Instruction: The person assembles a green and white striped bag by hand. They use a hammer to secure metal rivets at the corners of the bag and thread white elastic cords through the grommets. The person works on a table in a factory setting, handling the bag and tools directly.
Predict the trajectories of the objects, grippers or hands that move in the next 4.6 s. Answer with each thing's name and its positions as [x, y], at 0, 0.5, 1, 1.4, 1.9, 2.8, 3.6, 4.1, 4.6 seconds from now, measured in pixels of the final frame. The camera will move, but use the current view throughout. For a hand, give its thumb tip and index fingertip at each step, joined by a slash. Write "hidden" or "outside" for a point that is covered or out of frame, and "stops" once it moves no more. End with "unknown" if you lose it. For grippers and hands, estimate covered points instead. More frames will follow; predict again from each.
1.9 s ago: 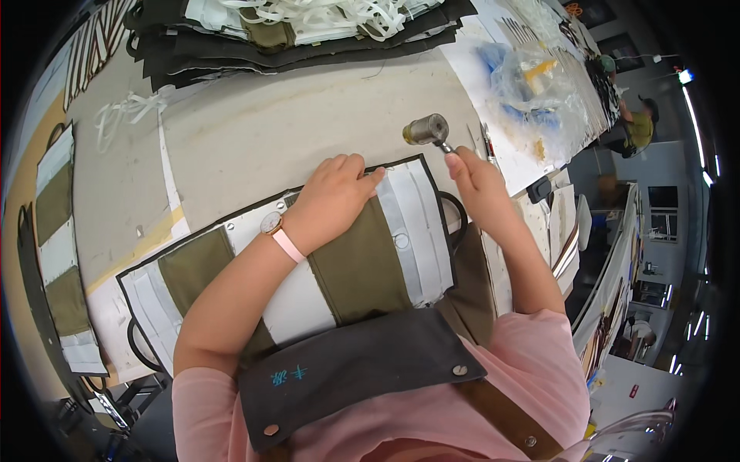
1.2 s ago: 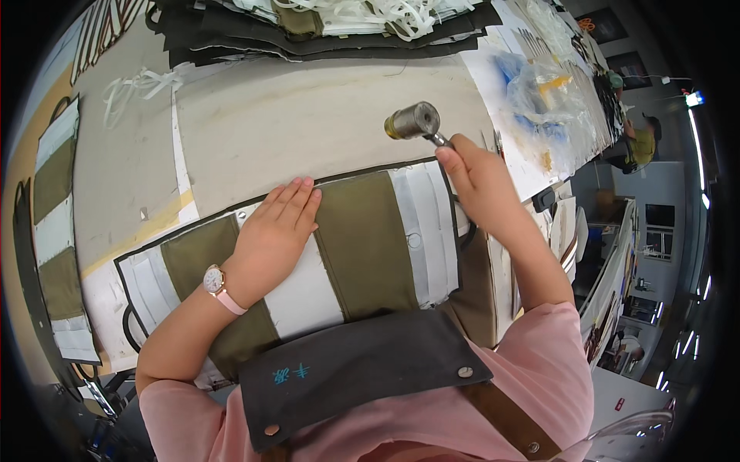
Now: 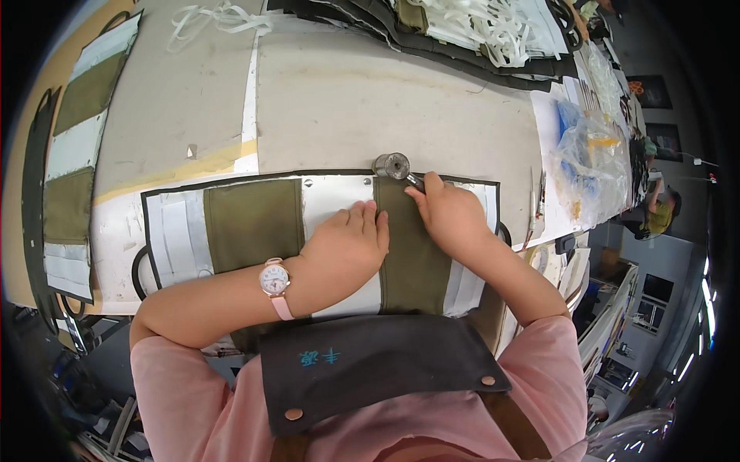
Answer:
metal hammer with black handle: [407, 176] [413, 169] [334, 130] [332, 152] [352, 163] [298, 160] [549, 200] [544, 220] [544, 220]
green and white striped bag panel: [335, 248] [335, 248] [335, 248] [335, 248] [335, 248] [324, 257] hidden [549, 262] [350, 196]
left hand: [373, 246]/[376, 215] [371, 246]/[380, 215] [361, 247]/[383, 214] [268, 253]/[266, 205] [191, 246]/[185, 210] [143, 270]/[132, 248] unknown
right hand: [406, 190]/[431, 192] [419, 182]/[439, 188] [341, 157]/[374, 159] [345, 171]/[374, 169] [365, 182]/[394, 183] [314, 178]/[343, 178] [543, 195]/[553, 191] [530, 194]/[512, 170] [506, 166]/[504, 149]

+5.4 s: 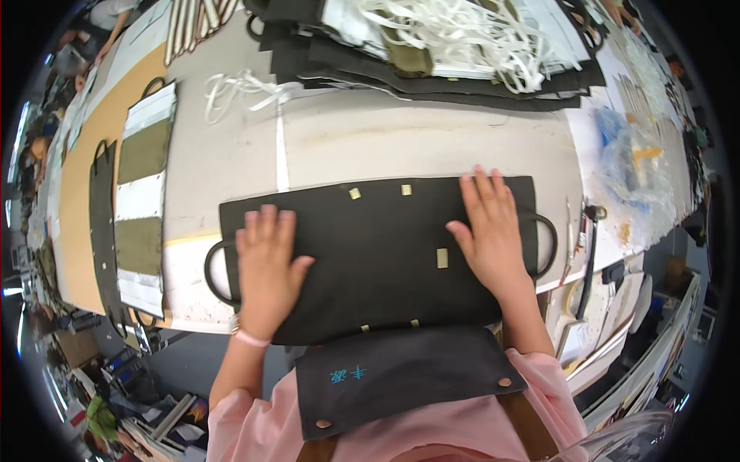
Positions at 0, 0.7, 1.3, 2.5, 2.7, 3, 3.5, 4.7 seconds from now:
green and white striped bag panel: [384, 260] [383, 265] [364, 252] [362, 305] stops
white tape strip: hidden hidden hidden [359, 281] [394, 273] [461, 237] [460, 285] [436, 342]
thin white tape strip: [235, 90] [235, 90] [235, 90] [267, 315] [157, 260] [146, 99] [258, 116] [258, 116]
looped white tape strip: [254, 88] [254, 88] [254, 88] [368, 219] [406, 211] [442, 220] [443, 195] [296, 131]
left hand: [296, 256]/[278, 213] [205, 263]/[204, 248] [178, 268]/[178, 254] [224, 325]/[243, 315] [116, 267]/[112, 257] [142, 124]/[154, 105] [435, 271]/[445, 235] [420, 351]/[420, 337]
right hand: [460, 222]/[474, 178] [554, 229]/[554, 220] [551, 232]/[543, 209] [415, 242]/[404, 233] [472, 231]/[460, 230] [502, 253]/[499, 237] [487, 306]/[483, 282] [436, 353]/[439, 336]

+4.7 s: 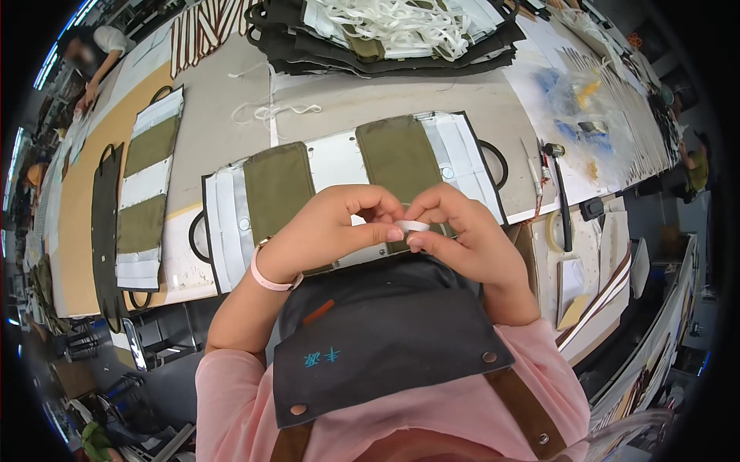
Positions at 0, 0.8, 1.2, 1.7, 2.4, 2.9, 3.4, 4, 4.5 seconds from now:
white tape strip: [410, 226] [340, 180] [348, 146] [369, 196] [252, 205] [254, 180] [257, 184] [259, 184] [268, 181]
left hand: [397, 237]/[396, 228] [229, 201]/[233, 206] [230, 180]/[239, 171] [261, 222]/[267, 216] [231, 213]/[230, 208] [232, 200]/[235, 186] [252, 221]/[244, 191] [256, 219]/[245, 187] [255, 220]/[253, 187]
right hand: [413, 239]/[410, 216] [456, 165]/[453, 173] [464, 133]/[458, 134] [485, 170]/[487, 167] [261, 203]/[266, 204] [263, 177]/[273, 180] [265, 181]/[273, 182] [268, 182]/[271, 181] [289, 186]/[271, 174]

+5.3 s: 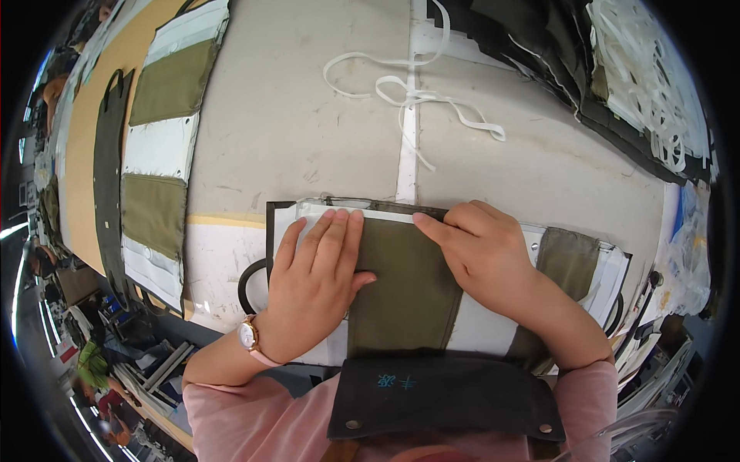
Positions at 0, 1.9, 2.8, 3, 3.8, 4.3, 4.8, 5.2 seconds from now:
white tape strip: [405, 217] [457, 226] [483, 227] [502, 239] [503, 229] [530, 234] [536, 232] [542, 234]
left hand: [363, 277]/[357, 215] [386, 268]/[395, 219] [436, 300]/[463, 223] [432, 301]/[457, 223] [433, 294]/[462, 226] [483, 293]/[521, 237] [501, 268]/[530, 238] [502, 252]/[537, 236]
right hand: [444, 247]/[423, 220] [496, 251]/[478, 229] [503, 251]/[502, 229] [542, 254]/[551, 257] [545, 231]/[556, 241] [549, 238]/[561, 246] [556, 235]/[568, 244] [582, 244]/[589, 253]

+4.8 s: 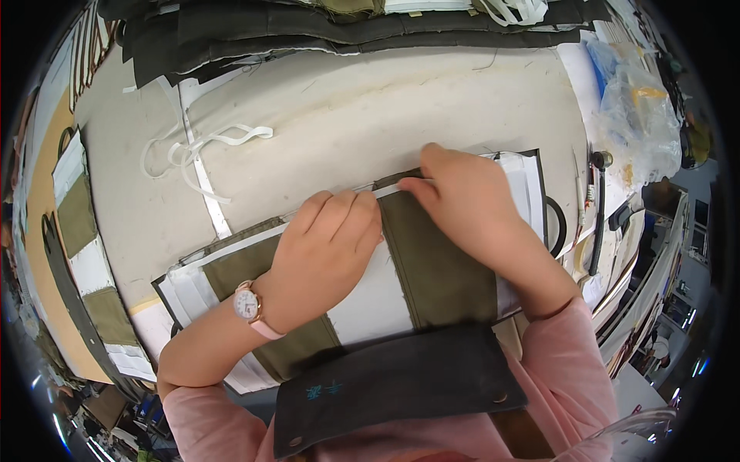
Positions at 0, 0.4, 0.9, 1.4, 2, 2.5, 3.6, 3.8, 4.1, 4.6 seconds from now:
white tape strip: [384, 191] [396, 188] [402, 186] [440, 174] [432, 175] [431, 176] [328, 209] stops
left hand: [365, 244]/[375, 202] [357, 228]/[382, 196] [388, 222]/[411, 186] [421, 209]/[443, 178] [437, 202]/[476, 169] [436, 204]/[474, 167] [260, 309]/[243, 272] [245, 303]/[215, 268] [247, 305]/[213, 268] [216, 297]/[202, 274]
right hand: [416, 180]/[437, 181] [463, 171]/[479, 175] [455, 170]/[473, 169] [495, 165]/[504, 168] [513, 177]/[520, 167] [496, 198]/[499, 167] [444, 164]/[440, 154] [249, 235]/[243, 222] [223, 246]/[216, 244] [218, 256]/[203, 253]

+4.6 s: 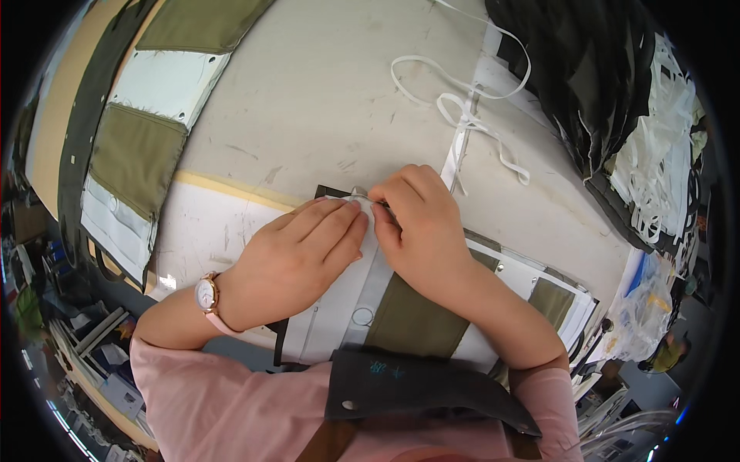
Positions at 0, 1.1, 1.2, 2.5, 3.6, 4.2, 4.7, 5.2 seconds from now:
left hand: [345, 251]/[358, 220] [333, 241]/[348, 209] [338, 256]/[357, 214] [352, 253]/[377, 213] [357, 252]/[400, 221] [365, 258]/[405, 224] stops
right hand: [381, 216]/[378, 201] [374, 236]/[370, 215] [388, 224]/[386, 206] [407, 223]/[412, 210] [419, 233]/[413, 211] [423, 236]/[426, 221] [432, 231]/[432, 222] [432, 251]/[427, 237]

